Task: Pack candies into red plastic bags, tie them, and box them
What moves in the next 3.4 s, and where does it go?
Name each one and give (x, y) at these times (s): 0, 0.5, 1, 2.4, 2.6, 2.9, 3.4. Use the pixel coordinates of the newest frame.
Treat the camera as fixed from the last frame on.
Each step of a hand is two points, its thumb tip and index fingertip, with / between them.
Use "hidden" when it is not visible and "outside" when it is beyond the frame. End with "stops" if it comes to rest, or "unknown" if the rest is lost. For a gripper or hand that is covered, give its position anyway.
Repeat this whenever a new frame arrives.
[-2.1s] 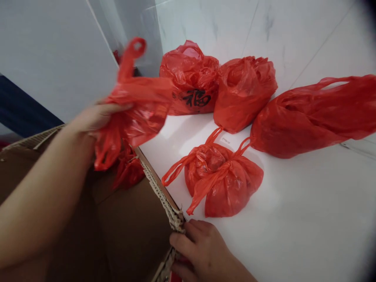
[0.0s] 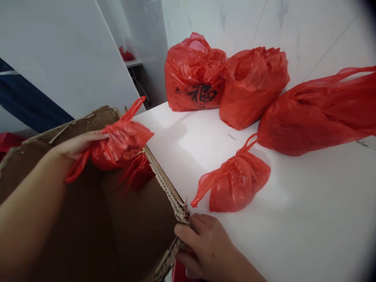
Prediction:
tied red candy bag: (119, 144) (144, 179) (140, 173) hidden hidden hidden hidden
tied red candy bag: (237, 183) (237, 183) (237, 183) hidden (143, 186) (143, 186) hidden
left hand: (114, 134)/(120, 134) (149, 173)/(148, 172) (143, 121)/(141, 119) unknown
right hand: (174, 252)/(176, 236) (172, 251)/(176, 237) (171, 253)/(175, 233) (172, 254)/(176, 234) (172, 254)/(176, 232) (167, 257)/(166, 223) unknown

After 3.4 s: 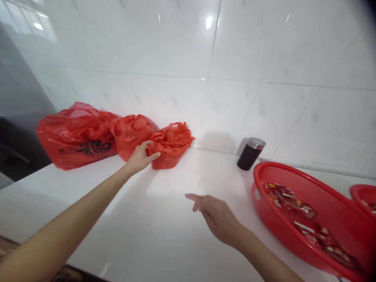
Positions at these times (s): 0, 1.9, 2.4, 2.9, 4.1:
red plastic bag: hidden (221, 181) (247, 181) (275, 160) (273, 196)
crumpled red plastic bag: hidden (216, 186) (186, 173) (193, 168) (193, 168)
left hand: (160, 154)/(154, 144) (205, 182)/(201, 177) (166, 165)/(170, 165) (168, 166)/(159, 161) (192, 176)/(188, 184)
right hand: (203, 208)/(189, 199) (233, 165)/(229, 170) (256, 157)/(252, 161) (304, 147)/(291, 146) (314, 163)/(290, 164)

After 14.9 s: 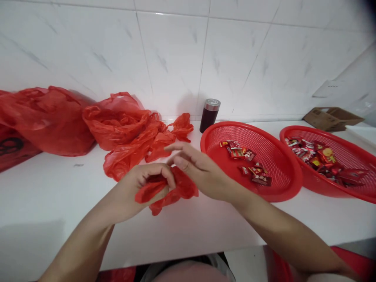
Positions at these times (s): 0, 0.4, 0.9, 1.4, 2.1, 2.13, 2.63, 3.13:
red plastic bag: (170, 188) (172, 213) (162, 215) (167, 215) (171, 209) (171, 209) (171, 210) (162, 214)
left hand: (170, 187)/(170, 190) (164, 181)/(172, 177) (113, 211)/(121, 212) (146, 193)/(152, 191) (155, 184)/(158, 188) (155, 184)/(159, 186) (154, 184)/(157, 179) (136, 184)/(139, 183)
right hand: (177, 159)/(166, 154) (175, 179)/(166, 181) (209, 204)/(207, 214) (186, 206)/(181, 199) (194, 196)/(189, 196) (194, 196)/(189, 196) (192, 196)/(196, 203) (195, 203)/(205, 218)

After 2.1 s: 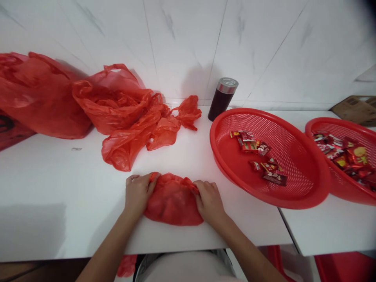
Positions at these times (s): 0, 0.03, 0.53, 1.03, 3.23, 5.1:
red plastic bag: (173, 201) (173, 201) (173, 201) (164, 204) outside outside
empty red plastic bag: (189, 112) (189, 112) (189, 112) (189, 112) (166, 189) (187, 203)
left hand: (157, 175)/(160, 179) (157, 175)/(160, 176) (155, 175)/(159, 169) (136, 174)/(140, 172) (124, 168)/(131, 162) (161, 206)/(160, 186)
right hand: (198, 191)/(192, 190) (198, 191)/(192, 190) (195, 191)/(200, 198) (199, 198)/(209, 214) (206, 184)/(210, 172) (186, 245)/(174, 200)

